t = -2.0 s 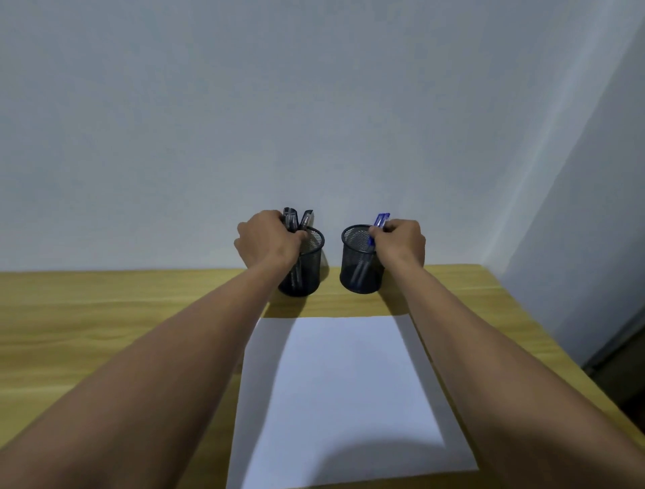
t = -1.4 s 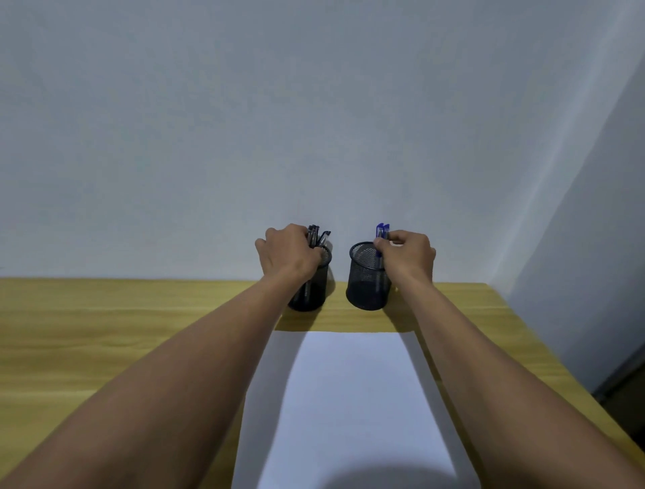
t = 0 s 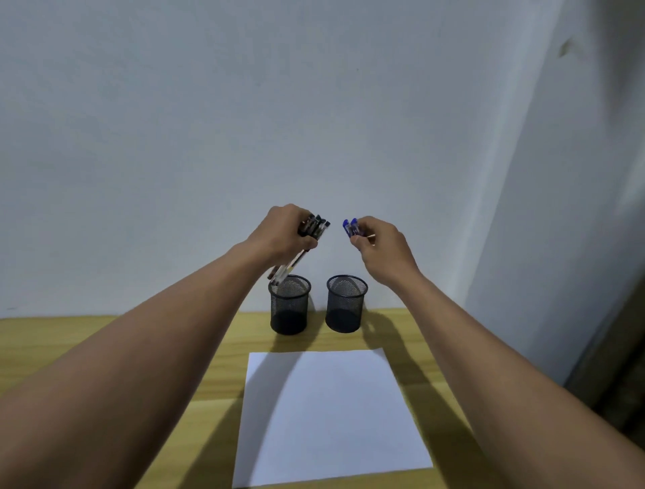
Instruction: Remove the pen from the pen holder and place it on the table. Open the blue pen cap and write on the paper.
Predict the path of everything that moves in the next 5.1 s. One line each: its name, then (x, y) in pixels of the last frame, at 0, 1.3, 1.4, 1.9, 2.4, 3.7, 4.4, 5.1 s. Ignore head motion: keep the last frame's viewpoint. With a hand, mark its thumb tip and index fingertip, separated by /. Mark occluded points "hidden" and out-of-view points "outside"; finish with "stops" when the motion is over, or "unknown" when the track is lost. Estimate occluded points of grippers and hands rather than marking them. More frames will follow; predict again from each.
blue pen with clear barrel: (355, 234) (356, 341) (358, 342) (367, 344) (374, 332) (316, 327) (297, 333) (287, 335)
blue pen with clear barrel: (361, 232) (355, 334) (355, 334) (363, 333) stops
bunch of black pens: (299, 249) (289, 338) (290, 339) (271, 341) stops
pen cap with blue clip: hidden hidden hidden hidden hidden (273, 330) (254, 336) (244, 345)
left hand: (312, 242)/(305, 239) (293, 339)/(297, 331) (296, 334)/(299, 330) (339, 339)/(346, 343) (341, 332)/(348, 332) (271, 334)/(273, 326) (252, 337)/(255, 332) (242, 345)/(245, 343)
right hand: (356, 236)/(351, 235) (363, 337)/(348, 322) (367, 336)/(352, 321) (386, 342)/(371, 337) (388, 329)/(377, 329) (290, 330)/(290, 330) (270, 335)/(270, 337) (263, 340)/(263, 345)

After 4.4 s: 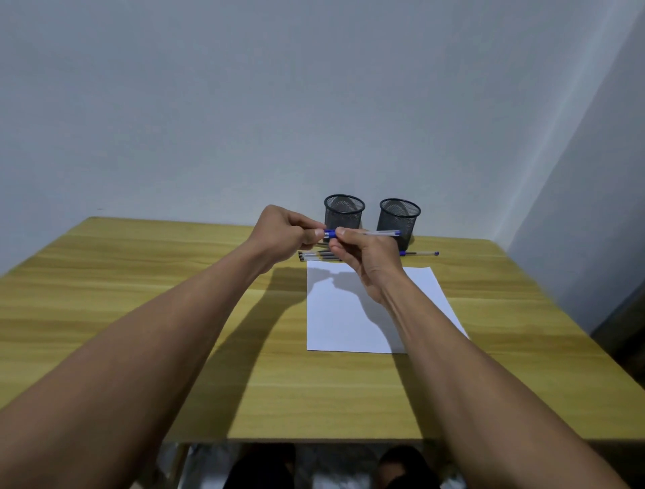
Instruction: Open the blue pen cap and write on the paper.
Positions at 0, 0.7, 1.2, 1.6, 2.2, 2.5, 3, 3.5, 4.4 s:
blue pen with clear barrel: (361, 234) (350, 237) (356, 245) (358, 257) (351, 252) (341, 254) (340, 258) (344, 258) (346, 251)
pen cap with blue clip: (321, 234) (311, 242) (303, 246) (293, 265) (290, 269) stops
left hand: (319, 235)/(322, 231) (308, 243)/(311, 241) (296, 253)/(300, 247) (285, 268)/(292, 263) (310, 304)/(301, 296) (308, 304)/(297, 287) (309, 305)/(297, 280) (309, 304)/(296, 281) (307, 302)/(298, 289)
right hand: (336, 234)/(335, 236) (328, 240)/(329, 243) (334, 245)/(333, 249) (340, 257)/(337, 261) (336, 255)/(331, 260) (325, 260)/(326, 263) (320, 262)/(323, 266) (324, 264)/(327, 268) (330, 250)/(329, 257)

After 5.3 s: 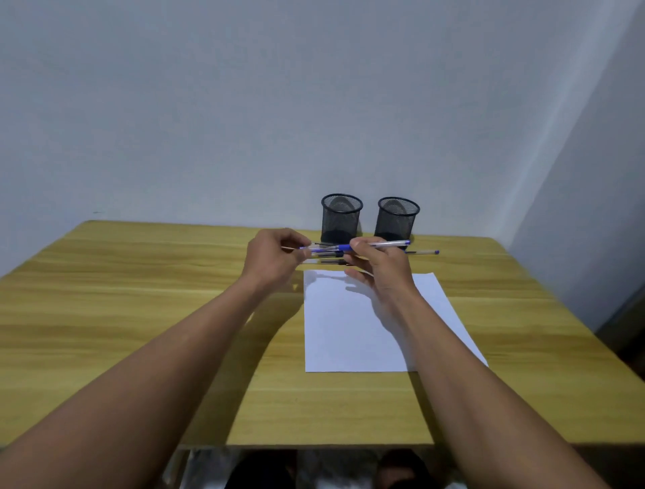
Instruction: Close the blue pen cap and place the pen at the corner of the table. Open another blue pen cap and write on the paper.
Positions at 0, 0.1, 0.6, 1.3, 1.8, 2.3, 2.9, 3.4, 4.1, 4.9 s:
blue pen with clear barrel: (368, 245) (373, 242) (393, 233) (377, 230) (406, 241) (517, 256) (516, 266) (516, 268) stops
blue pen with clear barrel: (413, 252) (413, 252) (413, 252) (413, 252) (413, 252) (413, 252) (413, 252) (413, 252) (435, 246) (430, 234)
pen cap with blue clip: (311, 250) (318, 245) (350, 233) (338, 226) (368, 227) (488, 239) (503, 253) stops
pen cap with blue clip: (384, 252) (384, 252) (384, 252) (384, 252) (384, 252) (384, 252) (384, 252) (384, 252) (401, 255) (369, 241)
left hand: (309, 250)/(309, 247) (319, 247)/(319, 243) (344, 234)/(347, 228) (332, 227)/(337, 223) (367, 226)/(370, 218) (485, 261)/(472, 245) (507, 277)/(482, 276) (467, 257)/(460, 248) (390, 253)/(397, 254) (375, 250)/(374, 240)
right hand: (351, 243)/(352, 243) (355, 238)/(357, 239) (371, 228)/(371, 230) (381, 233)/(383, 231) (408, 243)/(405, 240) (519, 257)/(514, 257) (517, 266)/(517, 270) (496, 249)/(497, 240) (443, 249)/(436, 250) (394, 237)/(393, 237)

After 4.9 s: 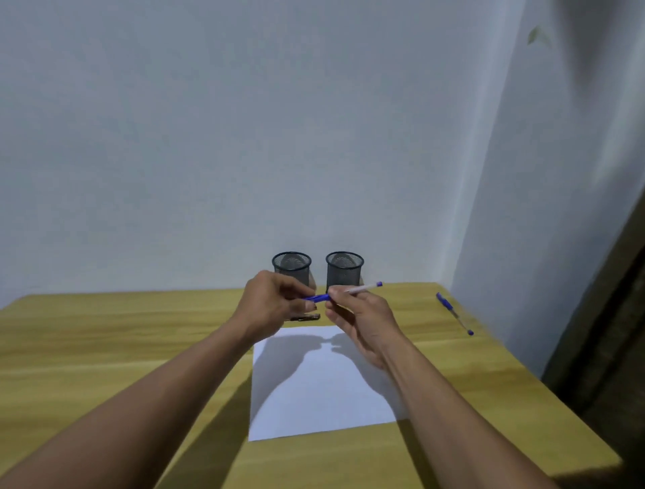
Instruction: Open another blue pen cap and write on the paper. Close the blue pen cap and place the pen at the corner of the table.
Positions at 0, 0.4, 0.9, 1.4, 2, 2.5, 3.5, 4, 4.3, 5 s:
blue pen with clear barrel: (341, 293) (314, 294) (302, 298) (298, 297) (300, 316) (295, 325) (294, 331) (297, 329) (300, 325) (300, 318)
pen cap with blue clip: (307, 299) (271, 298) (259, 305) (255, 305) (240, 335) (233, 338) (233, 338) (233, 338) (233, 338) (242, 340)
left hand: (313, 308)/(312, 297) (275, 302)/(276, 296) (257, 304)/(259, 306) (255, 305)/(256, 309) (233, 335)/(239, 329) (244, 371)/(236, 365) (249, 379)/(239, 354) (249, 380)/(240, 354) (249, 378)/(241, 353) (232, 337)/(232, 335)
right hand: (330, 294)/(329, 293) (292, 293)/(294, 296) (280, 297)/(280, 301) (275, 298)/(272, 302) (279, 320)/(277, 324) (270, 332)/(270, 339) (268, 339)/(271, 344) (277, 333)/(278, 342) (277, 332)/(277, 339) (284, 320)/(282, 322)

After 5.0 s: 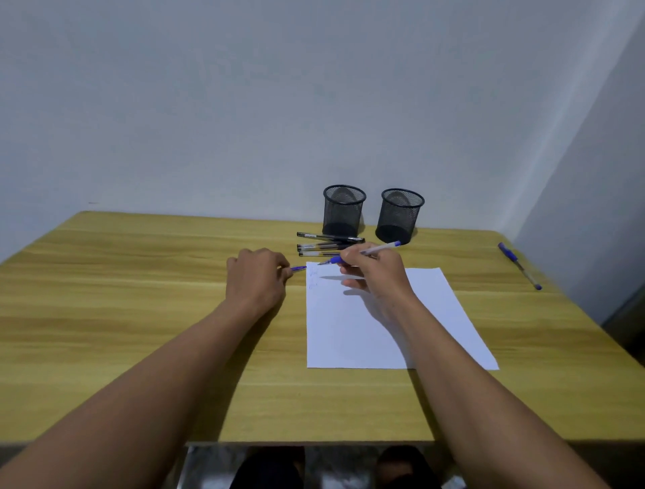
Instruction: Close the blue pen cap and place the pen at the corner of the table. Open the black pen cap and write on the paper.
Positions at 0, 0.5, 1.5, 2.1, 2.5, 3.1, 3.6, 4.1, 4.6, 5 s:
blue pen with clear barrel: (360, 253) (382, 244) (391, 238) (470, 255) (518, 288) (519, 283) stops
black pen with clear barrel: (329, 254) (329, 254) (329, 254) (329, 254) (329, 254) (329, 254) (329, 254) (334, 251) (330, 254) (343, 215)
pen cap with blue clip: (296, 269) (323, 250) (353, 241) (434, 236) (500, 266) (502, 260) (499, 259) stops
left hand: (288, 265)/(287, 264) (323, 257)/(325, 248) (351, 243)/(353, 239) (433, 244)/(427, 231) (500, 280)/(478, 260) (503, 284)/(476, 276) (418, 248)/(410, 230) (309, 248)/(310, 245) (295, 249)/(306, 248) (313, 206)/(311, 192)
right hand: (344, 253)/(342, 255) (366, 242)/(366, 243) (403, 237)/(402, 235) (488, 260)/(481, 257) (534, 285)/(525, 288) (539, 275)/(538, 269) (458, 248)/(452, 241) (366, 254)/(353, 245) (362, 252)/(351, 250) (360, 234)/(348, 228)

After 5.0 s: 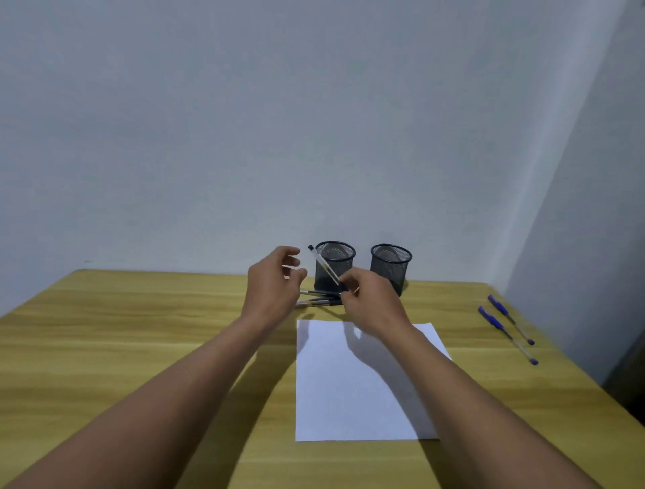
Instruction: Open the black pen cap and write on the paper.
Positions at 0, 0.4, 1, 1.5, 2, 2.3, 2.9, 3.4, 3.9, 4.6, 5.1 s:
black pen with clear barrel: (332, 273) (371, 286) (358, 293) (350, 293) (339, 295) (337, 294) (339, 290) (347, 307) (339, 319) (336, 332) (338, 335)
pen cap with black clip: hidden (331, 298) (318, 296) (309, 296) (300, 298) (298, 297) (301, 290) (281, 311) (278, 320) stops
left hand: (302, 266)/(300, 252) (324, 299)/(330, 297) (311, 296)/(314, 295) (303, 298)/(308, 296) (293, 301)/(298, 299) (291, 300)/(296, 299) (294, 292)/(297, 292) (277, 314)/(279, 309) (290, 336)/(285, 325) (299, 373)/(292, 343) (300, 371)/(293, 342)
right hand: (349, 292)/(337, 286) (347, 295)/(349, 290) (333, 292)/(334, 294) (326, 294)/(326, 295) (316, 295)/(316, 296) (314, 295)/(315, 296) (319, 290)/(318, 292) (329, 307)/(326, 313) (322, 319)/(317, 330) (316, 333)/(319, 343) (319, 338)/(320, 348)

